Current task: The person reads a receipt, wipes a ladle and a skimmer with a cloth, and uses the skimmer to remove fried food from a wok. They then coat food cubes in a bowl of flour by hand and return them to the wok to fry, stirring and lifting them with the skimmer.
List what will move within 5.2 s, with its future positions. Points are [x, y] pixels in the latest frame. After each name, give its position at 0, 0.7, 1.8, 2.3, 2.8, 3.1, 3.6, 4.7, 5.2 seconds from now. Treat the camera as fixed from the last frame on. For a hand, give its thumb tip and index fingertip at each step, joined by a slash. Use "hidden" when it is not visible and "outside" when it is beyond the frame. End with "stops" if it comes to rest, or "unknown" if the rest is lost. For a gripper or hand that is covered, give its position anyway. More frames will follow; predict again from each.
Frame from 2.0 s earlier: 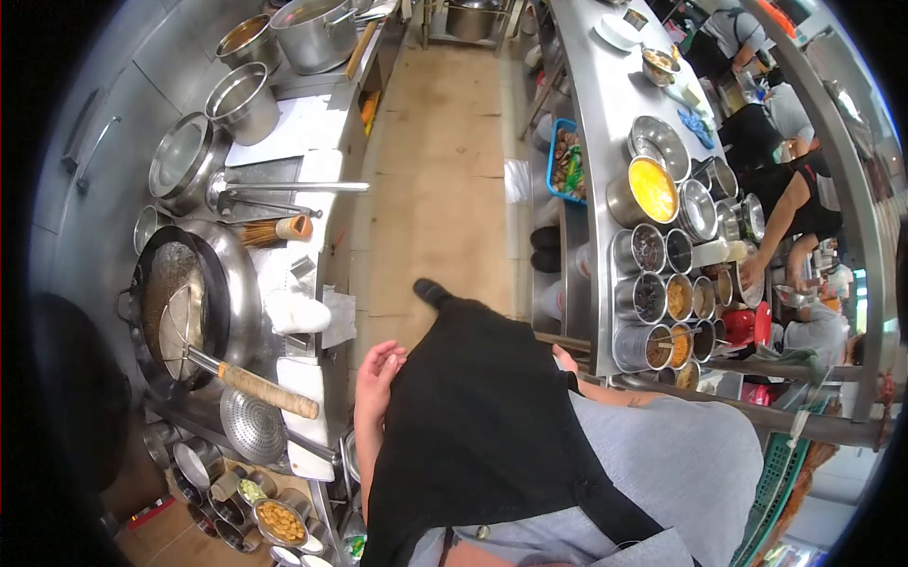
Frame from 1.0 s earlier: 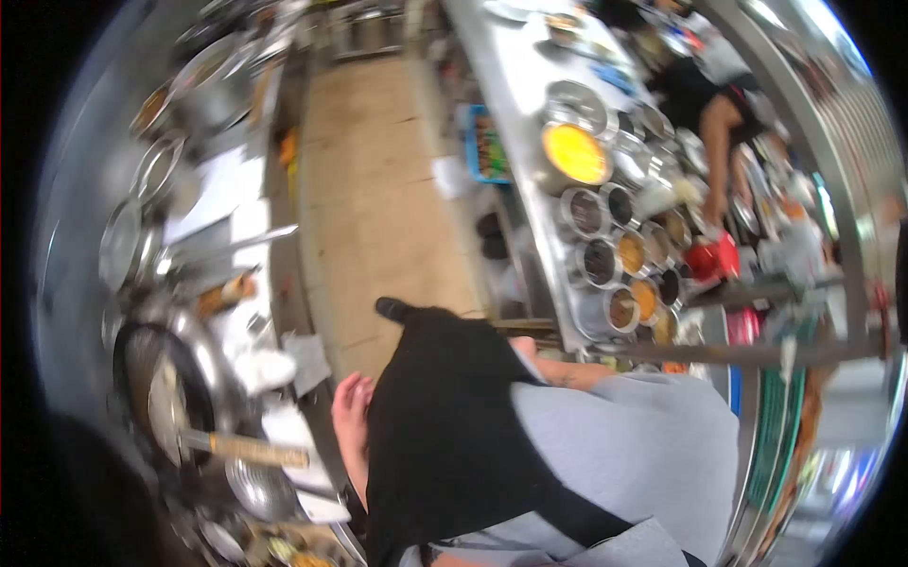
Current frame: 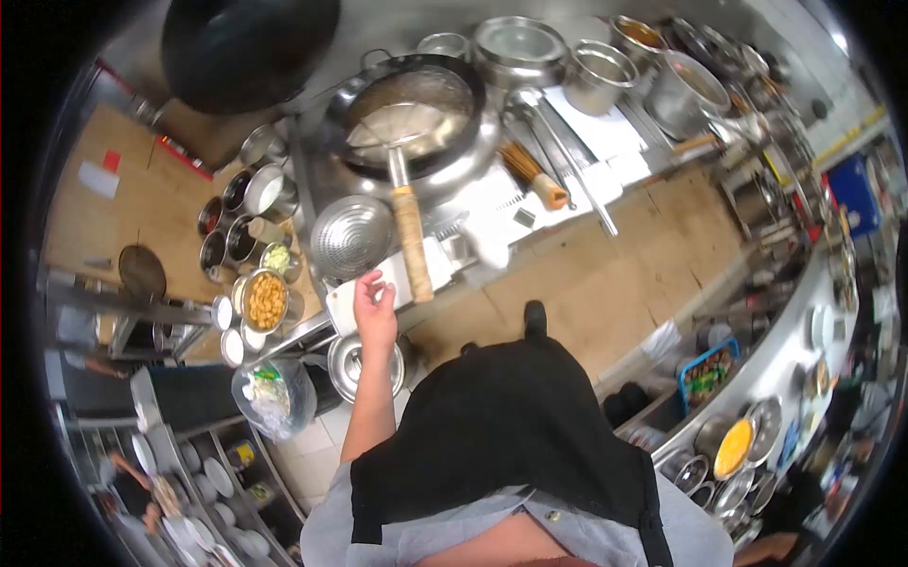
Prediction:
wire mesh skimmer with wooden handle: [399, 170] [457, 109] [416, 105] [436, 117] [424, 126] [403, 141] [397, 204] [388, 198] [384, 199]
perforated steel ladle: [352, 238] [352, 238] [348, 239] [350, 240] [350, 217] [342, 220] [339, 235] [346, 245] [342, 246]
batch of fried food pieces: [407, 128] [407, 128] [351, 146] [347, 153] [347, 153] [337, 228] [325, 255] [345, 243] [336, 251]
left hand: [390, 287]/[380, 275] [525, 196]/[495, 182] [365, 301]/[374, 303] [383, 302]/[385, 304] [389, 287]/[389, 289] [382, 283]/[382, 287] [376, 302]/[378, 301] [386, 292]/[392, 296] [383, 296]/[397, 302]
right hand: [587, 428]/[589, 430] [511, 169]/[518, 161] [482, 188]/[471, 148] [512, 209]/[501, 161] [507, 211]/[493, 163] [510, 226]/[488, 181] [518, 262]/[477, 230] [495, 269]/[456, 232] [484, 265]/[445, 229]

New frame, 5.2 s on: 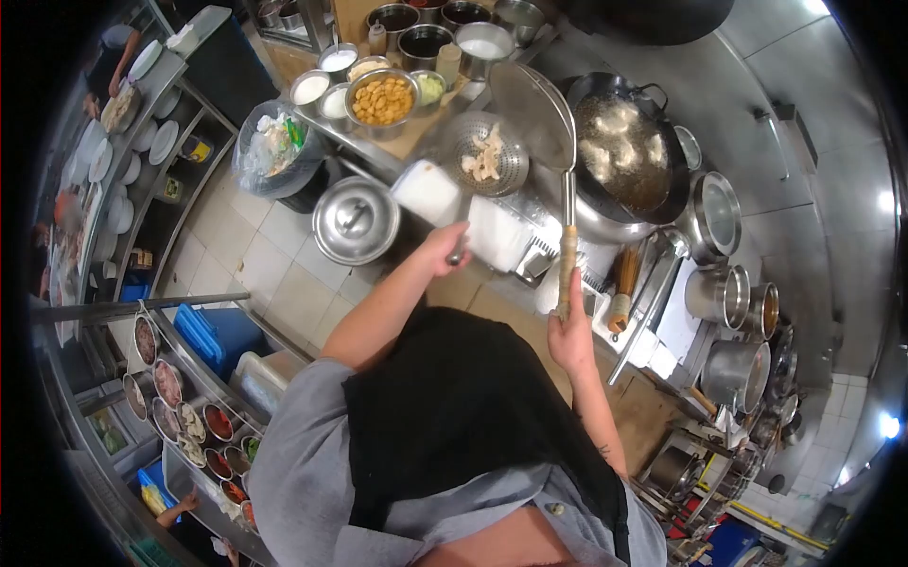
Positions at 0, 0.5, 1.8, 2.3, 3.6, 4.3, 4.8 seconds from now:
wire mesh skimmer with wooden handle: [569, 187] [564, 187] [677, 175] [651, 203] [643, 221] stops
perforated steel ladle: [487, 155] [483, 156] [597, 81] [519, 156] [504, 157] [533, 92] [501, 38]
white wiping cloth: hidden hidden hidden hidden hidden [443, 249] [473, 150]
batch of fried food pieces: [484, 155] [492, 162] [620, 170] stops
left hand: [465, 222]/[466, 239] [452, 217]/[465, 239] [552, 170]/[543, 166] [463, 227]/[460, 227] [425, 230]/[438, 248] [446, 247]/[450, 230] [447, 241]/[436, 233]
right hand: [562, 314]/[583, 268] [563, 310]/[585, 263] [645, 256]/[671, 232] [617, 297]/[645, 270] [512, 443]/[507, 444] [455, 229]/[458, 219] [525, 139]/[471, 128]

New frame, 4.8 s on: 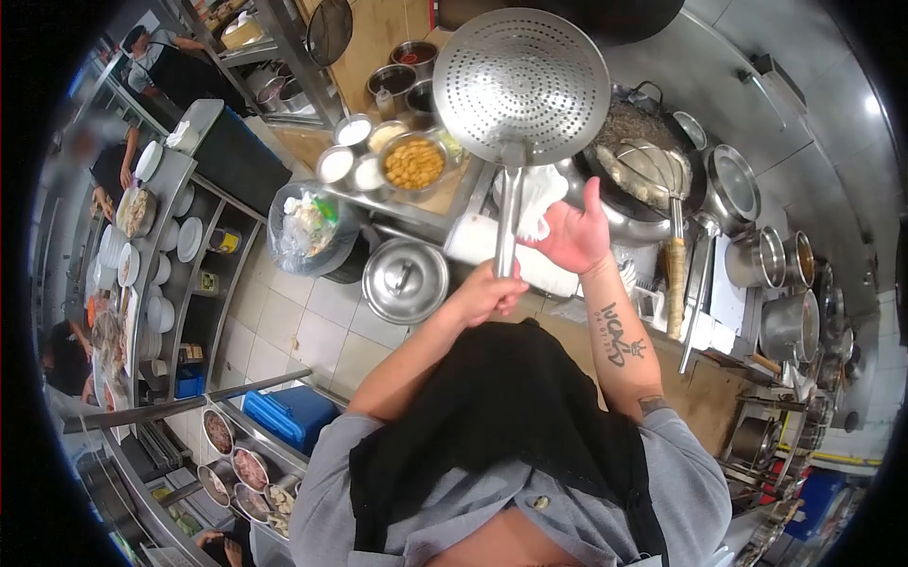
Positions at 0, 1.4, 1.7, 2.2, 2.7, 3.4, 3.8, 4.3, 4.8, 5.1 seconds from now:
perforated steel ladle: [521, 88] [594, 64] [585, 90] [538, 138] [466, 142] [476, 94] [540, 146] [520, 184] stops
white wiping cloth: [532, 200] [539, 170] [559, 195] [533, 260] [539, 284] [555, 291] [554, 272] [570, 286] [476, 231] [436, 247]
left hand: [526, 285]/[514, 280] [530, 253]/[525, 247] [522, 249]/[514, 223] [533, 232]/[543, 240] [540, 230]/[527, 250] [542, 166]/[533, 175] [559, 238]/[551, 235] [514, 249]/[507, 250] [457, 250]/[471, 235] [434, 265]/[448, 253]
right hand: [574, 180]/[524, 180] [541, 150]/[518, 151] [541, 188]/[539, 197] [514, 264]/[516, 272] [574, 229]/[518, 240] [542, 294]/[543, 278] [536, 272]/[534, 275] [567, 263]/[559, 273] [507, 196]/[462, 209] [437, 267]/[432, 253]

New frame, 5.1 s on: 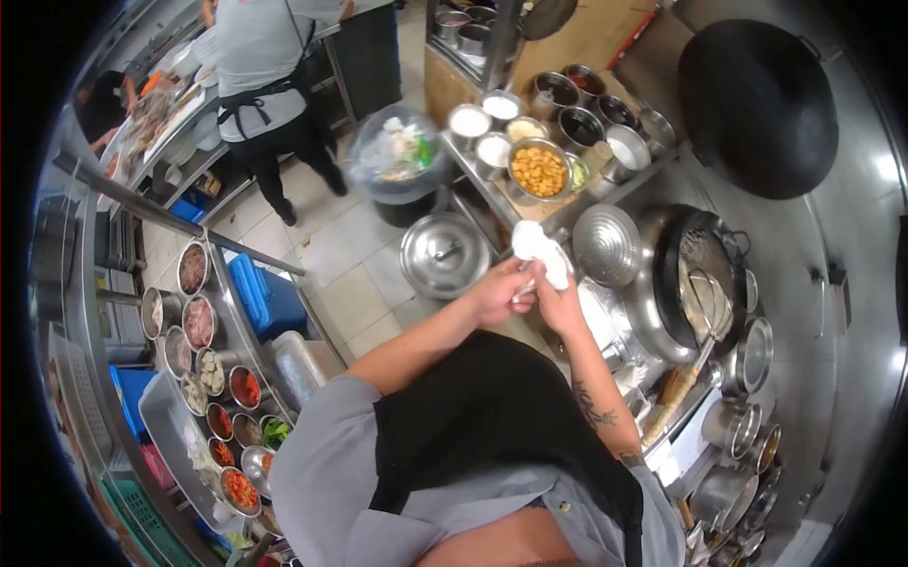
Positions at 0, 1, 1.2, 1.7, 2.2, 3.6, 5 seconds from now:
wire mesh skimmer with wooden handle: [704, 352] [704, 352] [704, 352] [704, 352] [732, 342] [696, 310] [688, 282]
steel bowl of floured cubes: hidden hidden hidden hidden hidden outside [675, 508]
left hand: [530, 266]/[544, 264] [422, 211]/[404, 202] [418, 335]/[414, 336] [456, 320]/[455, 319] [605, 399]/[604, 394] [652, 373]/[682, 348] [641, 289]/[660, 272]
right hand: [534, 269]/[532, 255] [546, 462]/[546, 463] [529, 491]/[526, 494] [666, 449]/[675, 451] [692, 414]/[718, 400] outside [639, 523]/[640, 519]

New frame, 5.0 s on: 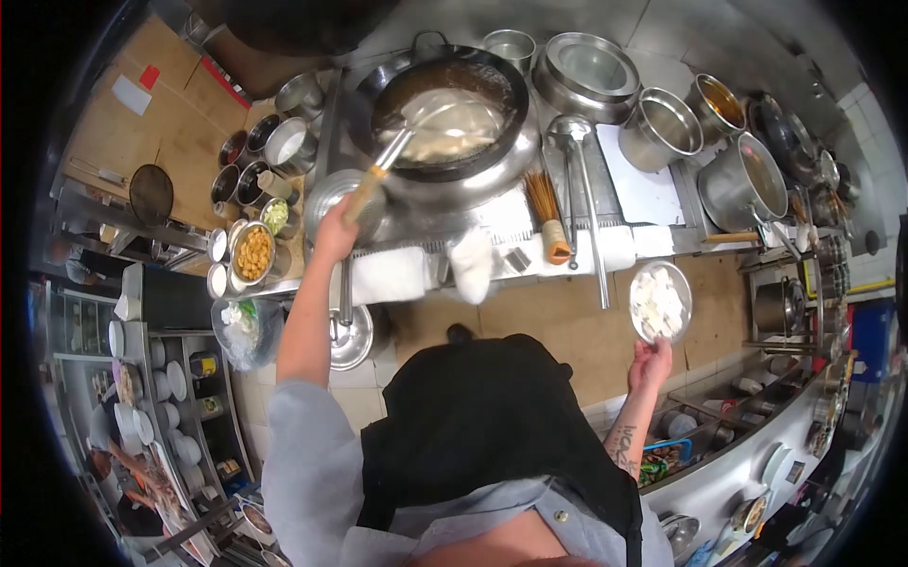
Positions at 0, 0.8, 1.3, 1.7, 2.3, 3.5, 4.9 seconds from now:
wire mesh skimmer with wooden handle: [393, 149] [357, 162] stops
steel bowl of floured cubes: [660, 302] [461, 172] [397, 176] [376, 203] [364, 202] [356, 253] [299, 298]
left hand: [353, 224]/[349, 193] [418, 203]/[419, 194] [389, 208]/[383, 195] [386, 229]/[379, 213] [387, 222]/[381, 208] [384, 289]/[377, 276] [338, 313]/[328, 302]
right hand: [660, 338]/[658, 332] [530, 189]/[524, 187] [467, 154]/[456, 109] [424, 209]/[369, 186] [418, 198]/[381, 189] [410, 83]/[413, 74] [328, 280]/[296, 265]

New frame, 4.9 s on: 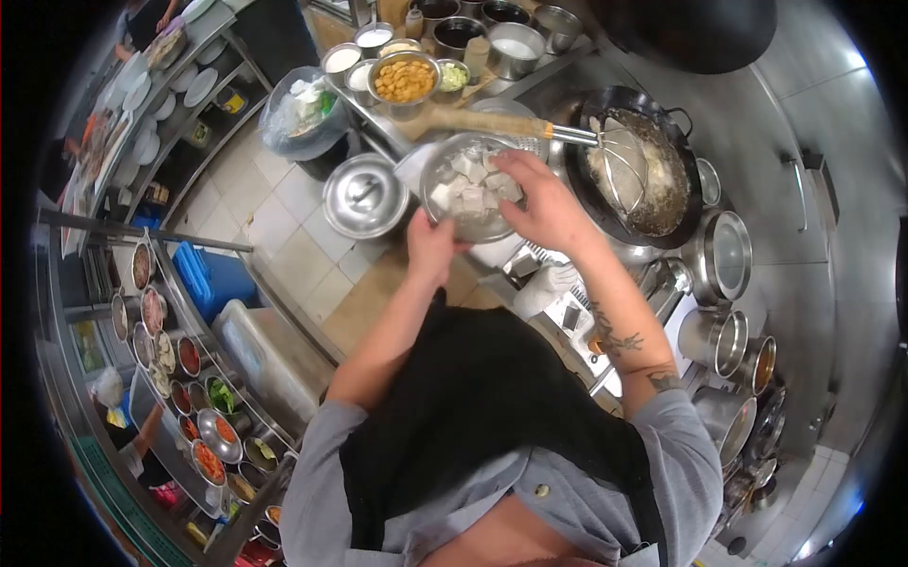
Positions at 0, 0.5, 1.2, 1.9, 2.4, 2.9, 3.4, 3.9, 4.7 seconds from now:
steel bowl of floured cubes: [475, 187] [508, 182] [537, 190] [530, 210] [526, 208] [531, 197] [542, 202] [561, 198] [533, 206]
left hand: [452, 218]/[450, 199] [481, 203]/[482, 186] [512, 211]/[514, 194] [504, 232]/[502, 217] [503, 232]/[501, 217] [505, 221]/[507, 203] [516, 221]/[519, 205] [533, 217]/[534, 200] [505, 230]/[505, 213]
right hand: [508, 203]/[499, 160] [517, 207]/[495, 162] [559, 212]/[548, 183] [660, 156]/[654, 141] [558, 189]/[546, 159] [526, 232]/[518, 168] [531, 220]/[533, 170] [562, 216]/[567, 173] [647, 146]/[650, 126]

